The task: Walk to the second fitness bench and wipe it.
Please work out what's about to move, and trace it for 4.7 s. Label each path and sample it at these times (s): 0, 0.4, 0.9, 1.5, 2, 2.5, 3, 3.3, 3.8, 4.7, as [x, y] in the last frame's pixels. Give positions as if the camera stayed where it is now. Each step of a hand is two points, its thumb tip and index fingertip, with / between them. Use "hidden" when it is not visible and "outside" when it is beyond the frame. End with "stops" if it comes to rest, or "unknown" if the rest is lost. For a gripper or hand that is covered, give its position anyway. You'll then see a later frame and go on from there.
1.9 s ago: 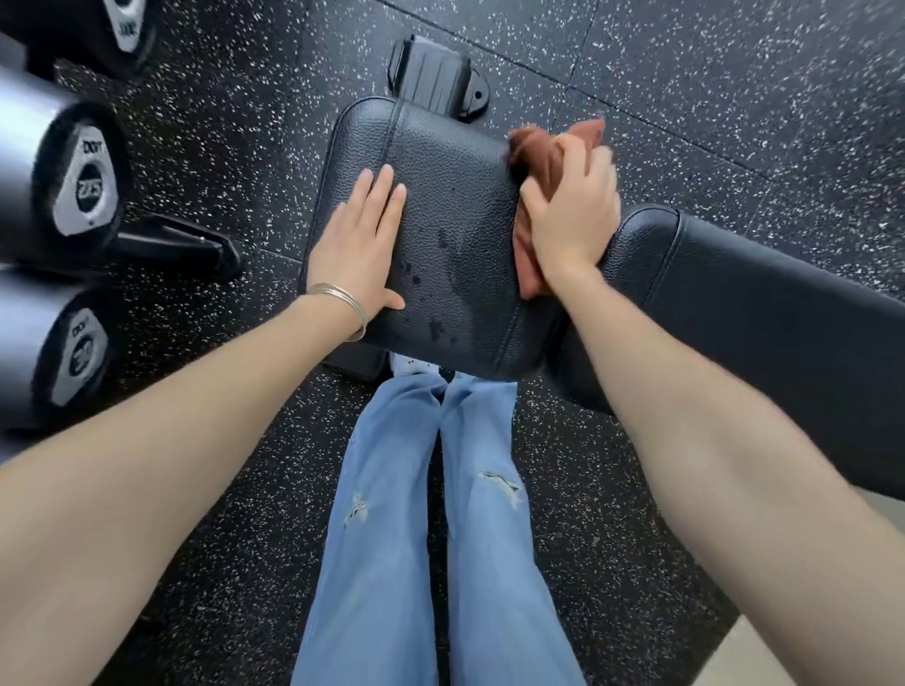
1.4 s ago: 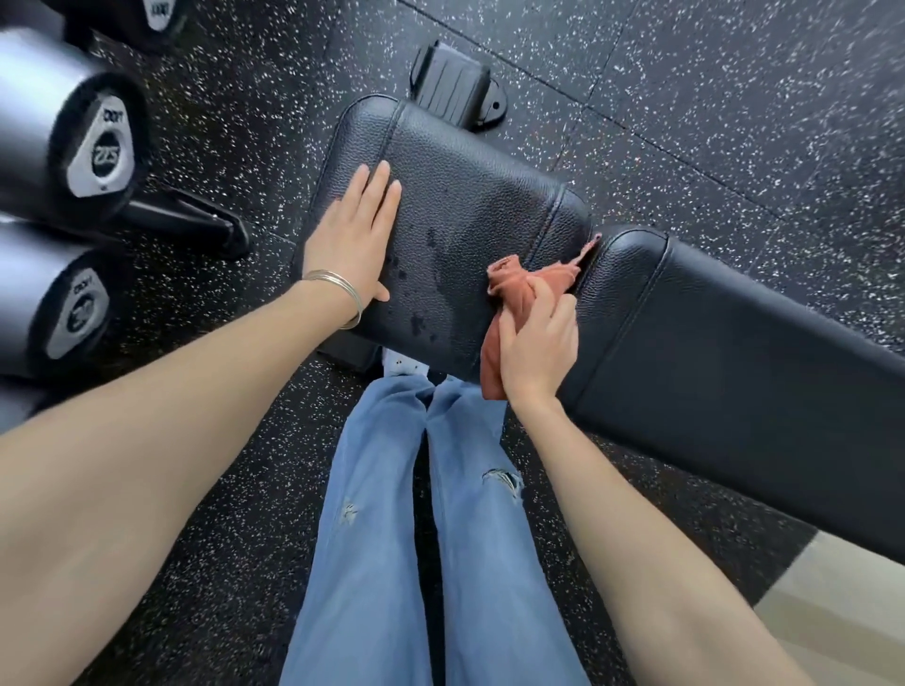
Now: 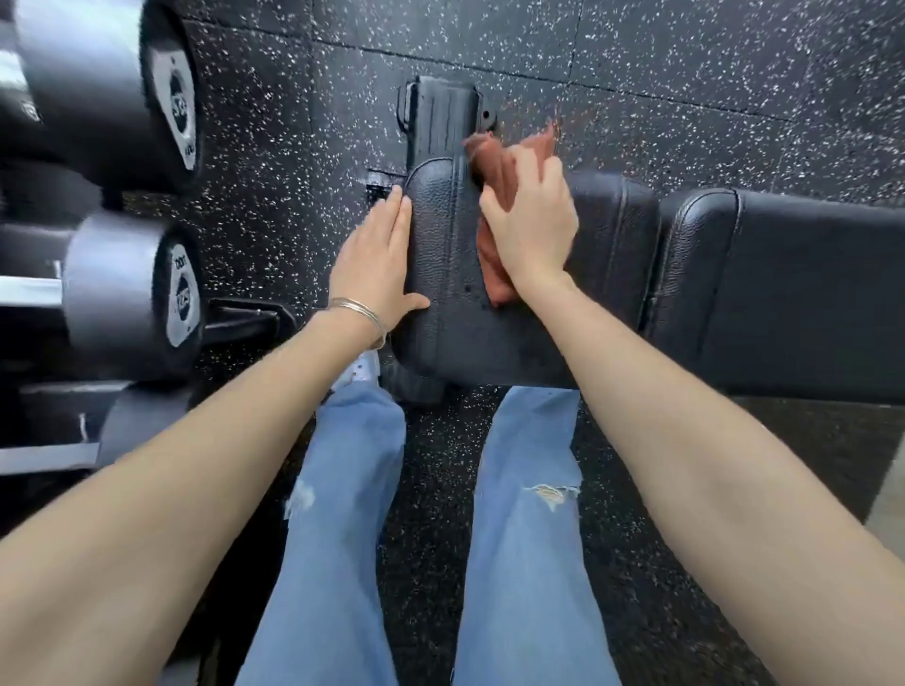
rust-brown towel: [503, 205] [561, 196] [477, 221] [426, 343] [436, 304] [460, 218] [493, 274] [524, 189] [575, 335] [508, 321]
left hand: [427, 305]/[398, 195] [423, 296]/[399, 188] [370, 296]/[350, 223] [341, 233]/[342, 179] [419, 172]/[456, 141] [396, 161]/[460, 147] [440, 188]/[459, 143] [462, 203]/[455, 139] [468, 233]/[453, 138] [479, 221]/[452, 146]
right hand: [487, 191]/[510, 163] [572, 151]/[602, 151] [461, 209]/[480, 182] [422, 374]/[423, 338] [418, 326]/[435, 297] [434, 210]/[463, 188] [480, 282]/[500, 256] [514, 166]/[540, 143] [555, 328]/[589, 325] [487, 347]/[513, 313]

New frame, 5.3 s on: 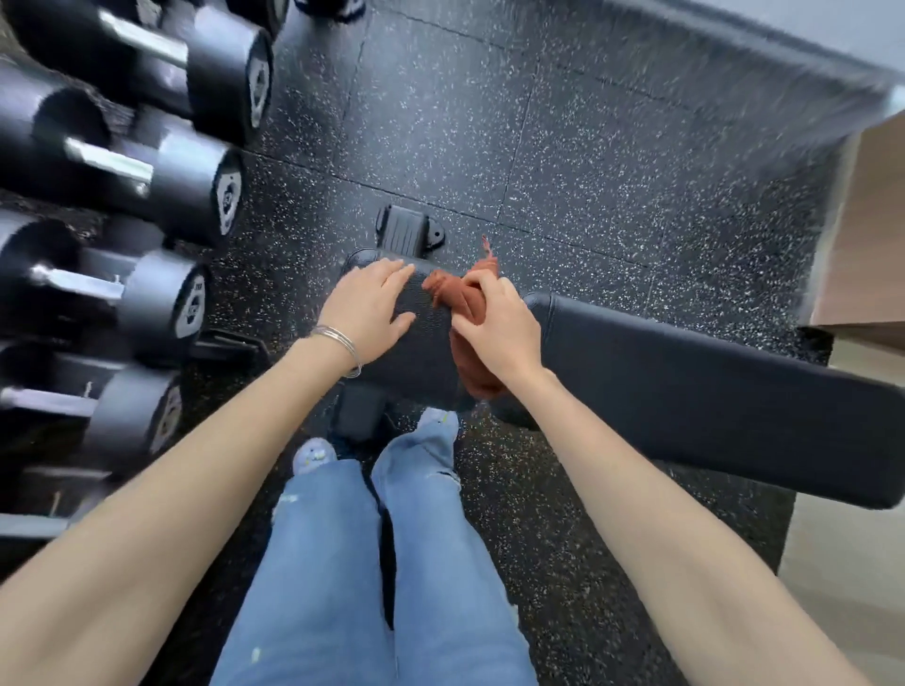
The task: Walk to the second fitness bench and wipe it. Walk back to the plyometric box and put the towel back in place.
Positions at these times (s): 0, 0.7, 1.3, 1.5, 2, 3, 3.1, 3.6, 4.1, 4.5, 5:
rust-brown towel: [470, 318] [239, 532] outside outside outside outside outside outside outside outside outside
left hand: [412, 309]/[409, 258] [171, 569]/[102, 455] outside outside outside outside outside outside outside outside outside
right hand: [453, 313]/[463, 287] [201, 552]/[189, 477] outside outside outside outside outside outside outside outside outside

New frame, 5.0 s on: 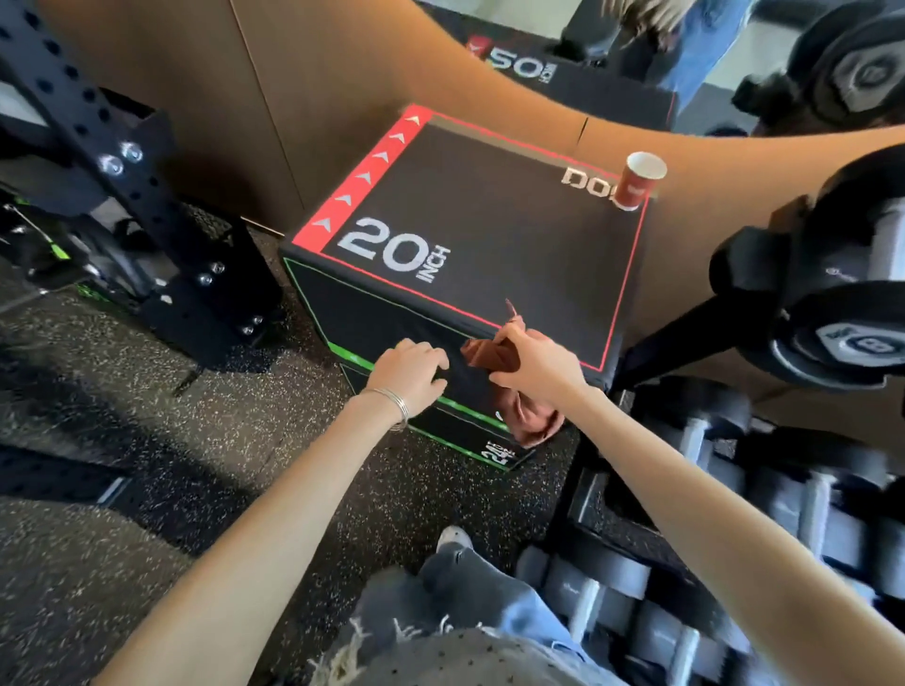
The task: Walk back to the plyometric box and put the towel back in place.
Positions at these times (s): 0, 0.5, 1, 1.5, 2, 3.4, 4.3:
rust-brown towel: [516, 389] [507, 285] [512, 291] [520, 291] [542, 255] [560, 207] [575, 171]
left hand: [444, 375]/[445, 360] [453, 281]/[455, 276] [491, 250]/[490, 243] [513, 262]/[503, 248] [512, 232]/[518, 208] [546, 225]/[559, 196] [554, 197]/[560, 174]
right hand: [491, 377]/[496, 341] [499, 286]/[493, 259] [544, 289]/[557, 285] [545, 283]/[559, 281] [597, 254]/[600, 239] [562, 227]/[578, 198] [571, 197]/[577, 179]

